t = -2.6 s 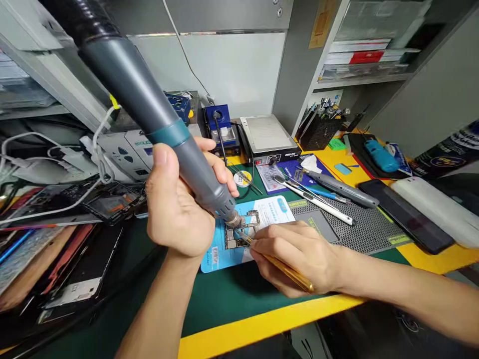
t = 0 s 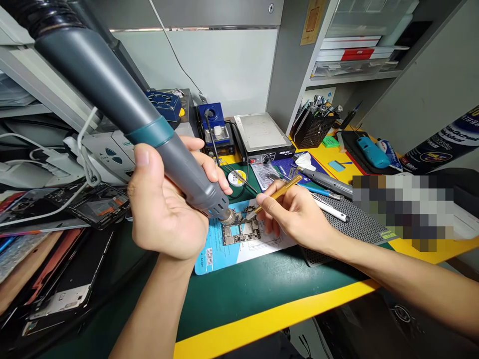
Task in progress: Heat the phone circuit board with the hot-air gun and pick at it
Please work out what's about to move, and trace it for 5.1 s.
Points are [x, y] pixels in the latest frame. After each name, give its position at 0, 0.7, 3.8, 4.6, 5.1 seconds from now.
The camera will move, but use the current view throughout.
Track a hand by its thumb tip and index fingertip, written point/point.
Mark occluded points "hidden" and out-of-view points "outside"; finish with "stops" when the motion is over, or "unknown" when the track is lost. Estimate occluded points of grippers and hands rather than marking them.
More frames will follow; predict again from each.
grey hot-air gun with teal band: [150, 133] [152, 134] [165, 143] [133, 132] [143, 135]
gold-handled craft knife: [275, 195] [275, 195] [271, 182] [258, 186] [259, 187]
left hand: [142, 151]/[208, 148] [145, 152]/[208, 147] [176, 141]/[198, 141] [118, 148]/[194, 145] [123, 149]/[207, 151]
right hand: [257, 195]/[264, 210] [255, 194]/[263, 209] [250, 180]/[257, 207] [246, 190]/[249, 197] [246, 191]/[248, 197]

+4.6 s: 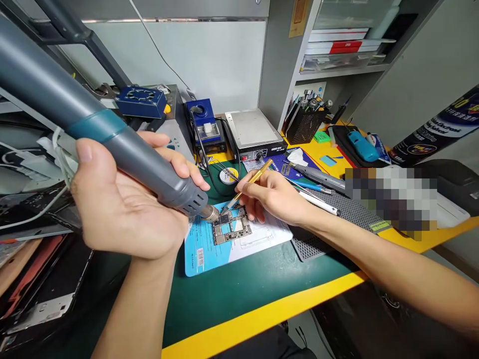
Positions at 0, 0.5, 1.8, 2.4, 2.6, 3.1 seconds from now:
grey hot-air gun with teal band: [97, 127] [111, 130] [118, 132] [45, 121] [44, 122] [68, 133]
gold-handled craft knife: [249, 183] [250, 184] [258, 177] [257, 210] [255, 211] [246, 186]
phone circuit board: [231, 225] [231, 225] [231, 225] [230, 230] [229, 225] [219, 232]
left hand: [84, 146]/[170, 141] [90, 147]/[188, 147] [95, 142]/[185, 149] [31, 149]/[146, 137] [20, 149]/[141, 136] [46, 148]/[163, 149]
right hand: [236, 188]/[240, 194] [236, 189]/[239, 195] [248, 182]/[250, 187] [261, 226]/[234, 215] [253, 231]/[237, 219] [255, 190]/[244, 202]

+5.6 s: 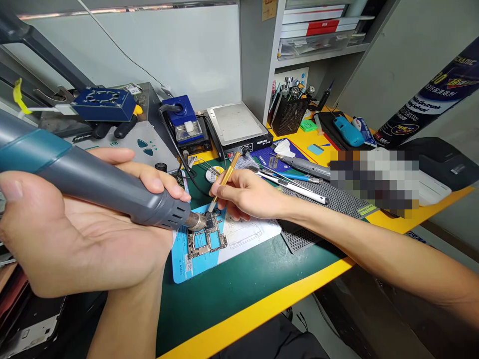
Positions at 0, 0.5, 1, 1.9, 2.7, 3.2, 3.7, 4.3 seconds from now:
grey hot-air gun with teal band: [34, 155] [34, 154] [35, 154] [28, 153] [11, 160] [5, 162] outside [33, 166]
gold-handled craft knife: [224, 181] [225, 181] [227, 180] [229, 178] [226, 181] [235, 181] [231, 187] [240, 180]
right hand: [213, 191]/[217, 201] [215, 190]/[218, 199] [217, 190]/[221, 198] [220, 191]/[220, 193] [214, 188]/[221, 194] [224, 193]/[226, 198] [226, 198]/[228, 202] [225, 193]/[227, 194]

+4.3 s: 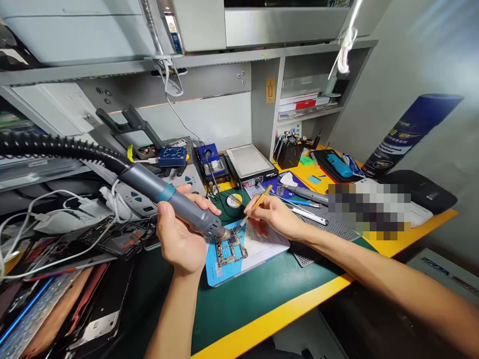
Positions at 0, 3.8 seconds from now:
grey hot-air gun with teal band: [166, 195] [177, 195]
left hand: [159, 205]/[189, 190] [187, 191]/[204, 194]

